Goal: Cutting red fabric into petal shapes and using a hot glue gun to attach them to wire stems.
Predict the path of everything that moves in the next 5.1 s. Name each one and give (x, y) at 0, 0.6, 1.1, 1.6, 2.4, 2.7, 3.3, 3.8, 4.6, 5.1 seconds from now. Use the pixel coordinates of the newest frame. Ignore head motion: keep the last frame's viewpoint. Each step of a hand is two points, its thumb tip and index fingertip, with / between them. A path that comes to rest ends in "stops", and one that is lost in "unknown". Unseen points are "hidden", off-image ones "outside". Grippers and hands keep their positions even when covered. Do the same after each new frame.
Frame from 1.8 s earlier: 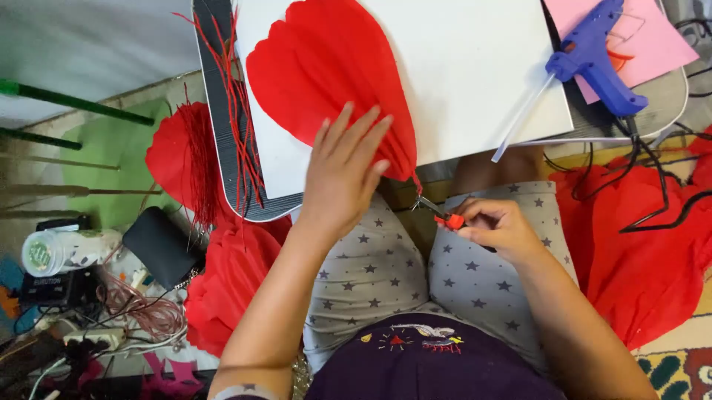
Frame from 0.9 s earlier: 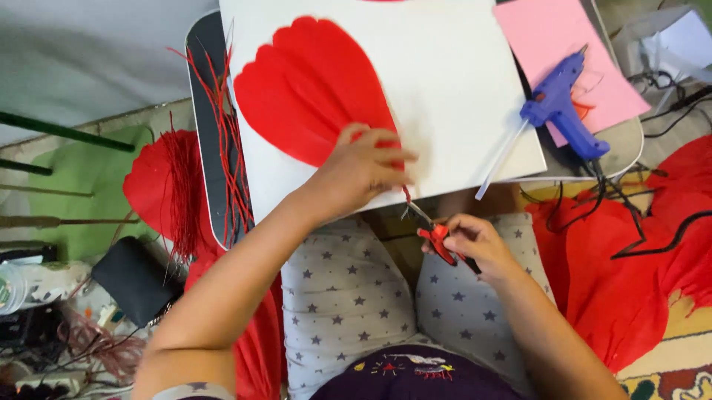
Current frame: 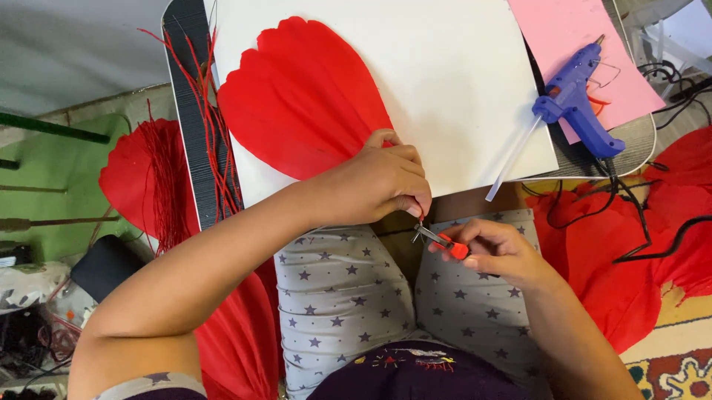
red fabric petal with wire stem: (306, 100) (314, 73) (286, 105) (286, 106) (314, 104) (313, 105) (317, 116) (324, 118) (329, 122) (332, 125)
pliers with red and black handles: (452, 247) (447, 239) (434, 236) (430, 230) (448, 248) (450, 249) (432, 244) (425, 245) (425, 245) (427, 254)
left hand: (424, 217)/(414, 212) (411, 197)/(405, 204) (412, 166)/(405, 117) (411, 164)/(404, 116) (393, 224)/(376, 243) (402, 217)/(395, 213) (389, 237)/(388, 231) (392, 246)/(389, 244) (393, 252)/(386, 245) (395, 253)/(389, 247)
right hand: (464, 264)/(462, 258) (453, 268)/(463, 258) (439, 260)/(447, 251) (450, 241)/(451, 249) (458, 258)/(453, 257) (462, 257)/(457, 256) (442, 256)/(434, 250) (435, 248)/(426, 245) (436, 249)/(426, 245) (436, 260)/(432, 258)

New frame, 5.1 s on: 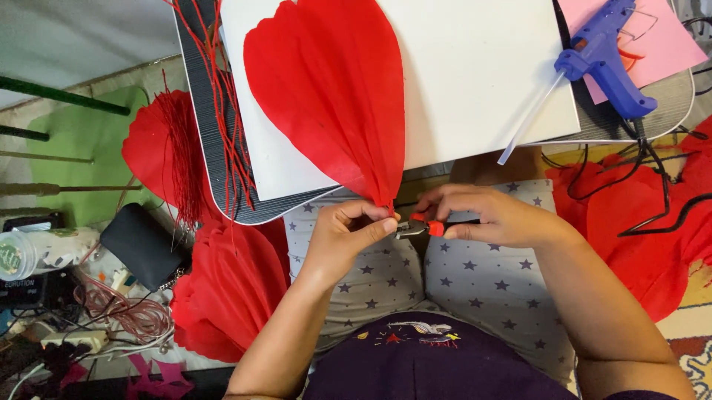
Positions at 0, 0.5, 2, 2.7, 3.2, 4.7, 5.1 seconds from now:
red fabric petal with wire stem: (332, 91) (357, 78) (357, 53) (355, 48) (358, 66) stops
pliers with red and black handles: (431, 227) (430, 228) (452, 204) (461, 240) (464, 229) (466, 228) (452, 223)
left hand: (397, 225)/(392, 220) (388, 216)/(386, 212) (430, 162)/(426, 106) (416, 186)/(408, 177) (427, 192)/(425, 195) (425, 189)/(420, 192) (419, 197)/(414, 203)
right hand: (440, 232)/(436, 231) (443, 235)/(440, 236) (446, 216)/(460, 212) (471, 250)/(467, 254) (474, 247)/(469, 239) (470, 244)/(472, 242) (464, 238)/(461, 235)

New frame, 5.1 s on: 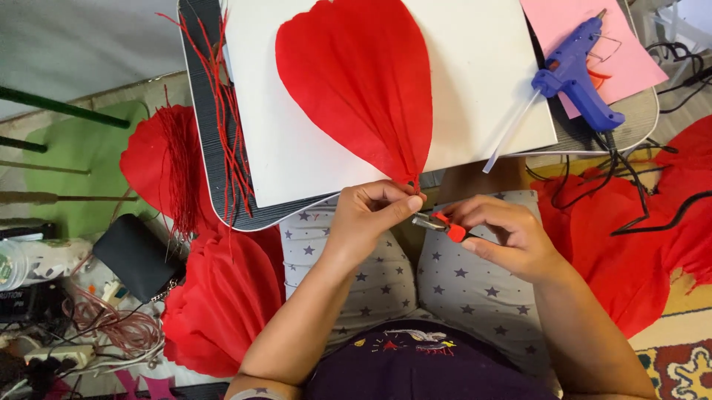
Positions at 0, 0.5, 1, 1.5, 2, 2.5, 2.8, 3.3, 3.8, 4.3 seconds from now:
red fabric petal with wire stem: (359, 78) (355, 78) (358, 81) (356, 80) (348, 78) (275, 84) (257, 94) (325, 66) (386, 67) (393, 72)
pliers with red and black handles: (451, 228) (449, 227) (451, 227) (447, 227) (446, 233) (447, 234) (445, 230) (447, 249) stops
left hand: (419, 203)/(414, 209) (416, 206)/(411, 211) (417, 206)/(413, 208) (415, 206)/(411, 208) (413, 181)/(410, 192) (404, 185)/(396, 186) (408, 184)/(398, 196) (398, 185)/(401, 184) (394, 209)/(403, 205) (403, 209)/(411, 202)
right hand: (462, 242)/(459, 240) (461, 240)/(459, 236) (461, 241)/(459, 237) (457, 238)/(456, 235) (461, 244)/(460, 246) (460, 248)/(466, 253) (446, 253)/(451, 240) (460, 261)/(460, 267) (469, 263)/(466, 257) (462, 263)/(459, 257)

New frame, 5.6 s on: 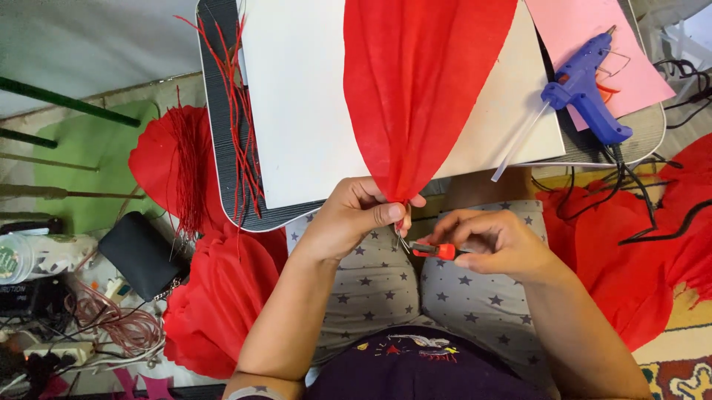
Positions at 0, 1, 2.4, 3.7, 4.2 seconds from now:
red fabric petal with wire stem: (421, 72) (430, 76) (310, 75) (283, 75) (405, 73)
pliers with red and black handles: (439, 250) (449, 247) (445, 232) (455, 228) (451, 240)
left hand: (402, 212)/(414, 204) (412, 207)/(425, 198) (411, 179)/(405, 179) (425, 178)/(418, 173) (398, 199)/(409, 192)
right hand: (457, 264)/(460, 260) (466, 262)/(466, 256) (444, 249)/(440, 224) (457, 246)/(467, 240) (469, 254)/(468, 251)

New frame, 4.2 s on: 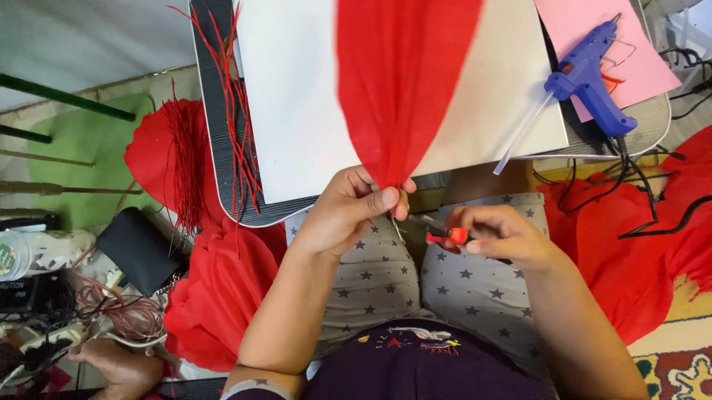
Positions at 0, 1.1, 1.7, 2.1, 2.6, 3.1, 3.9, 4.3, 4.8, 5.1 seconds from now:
red fabric petal with wire stem: (403, 64) (408, 70) (281, 81) (313, 68) (355, 79) (350, 78) (296, 76) (222, 94) (357, 71) (373, 73)
pliers with red and black handles: (451, 236) (435, 245) (449, 225) (445, 249) (440, 243) (437, 243) (444, 237) (451, 222) (457, 244) (451, 249)
left hand: (396, 194)/(408, 187) (394, 190)/(408, 184) (401, 170)/(402, 173) (379, 168)/(387, 160) (394, 181)/(406, 174) (396, 178)/(406, 168) (399, 179)/(397, 166) (398, 171)/(388, 160) (406, 194)/(412, 176) (409, 199)/(417, 179)
right hand: (469, 249)/(468, 247) (454, 257)/(450, 254) (448, 242)/(459, 237) (455, 261)/(457, 259) (452, 260)/(456, 256) (447, 262)/(453, 256) (453, 256)/(455, 253) (447, 226)/(459, 232) (472, 259)/(468, 256) (467, 265)/(465, 260)

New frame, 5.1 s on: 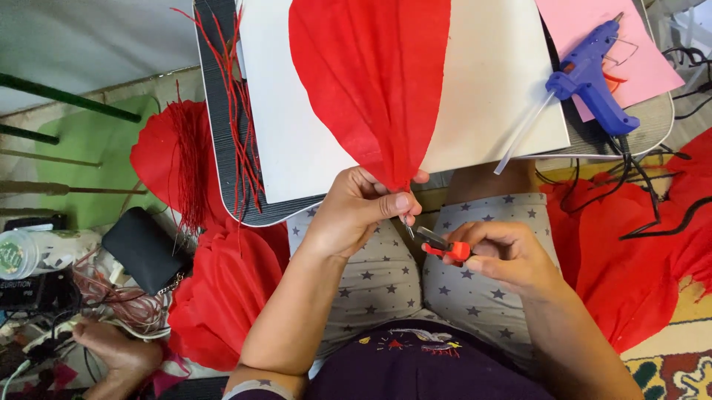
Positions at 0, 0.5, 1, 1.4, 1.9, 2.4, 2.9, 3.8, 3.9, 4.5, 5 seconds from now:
red fabric petal with wire stem: (373, 72) (384, 76) (389, 76) (333, 75) (205, 90) (319, 77) (327, 80) (332, 82) (331, 83) (296, 94) (316, 77)
pliers with red and black handles: (452, 250) (452, 251) (453, 251) (453, 238) (453, 229) (443, 249) (448, 243) (448, 245) (448, 244) (448, 233) (461, 230)
left hand: (409, 200)/(418, 180) (412, 199)/(420, 180) (408, 198)/(419, 180) (410, 192)/(411, 176) (398, 172)/(389, 161) (394, 181)/(400, 161) (405, 181)/(411, 161) (404, 179)/(409, 160) (404, 178)/(409, 159) (410, 173)/(405, 162) (421, 200)/(415, 183)
right hand: (468, 266)/(466, 261) (471, 266)/(468, 261) (472, 267)/(473, 262) (457, 261)/(470, 251) (454, 249)/(463, 242) (456, 267)/(455, 263) (458, 262)/(460, 258) (454, 264)/(461, 261) (459, 262)/(462, 256) (433, 246)/(449, 211) (451, 252)/(459, 220)

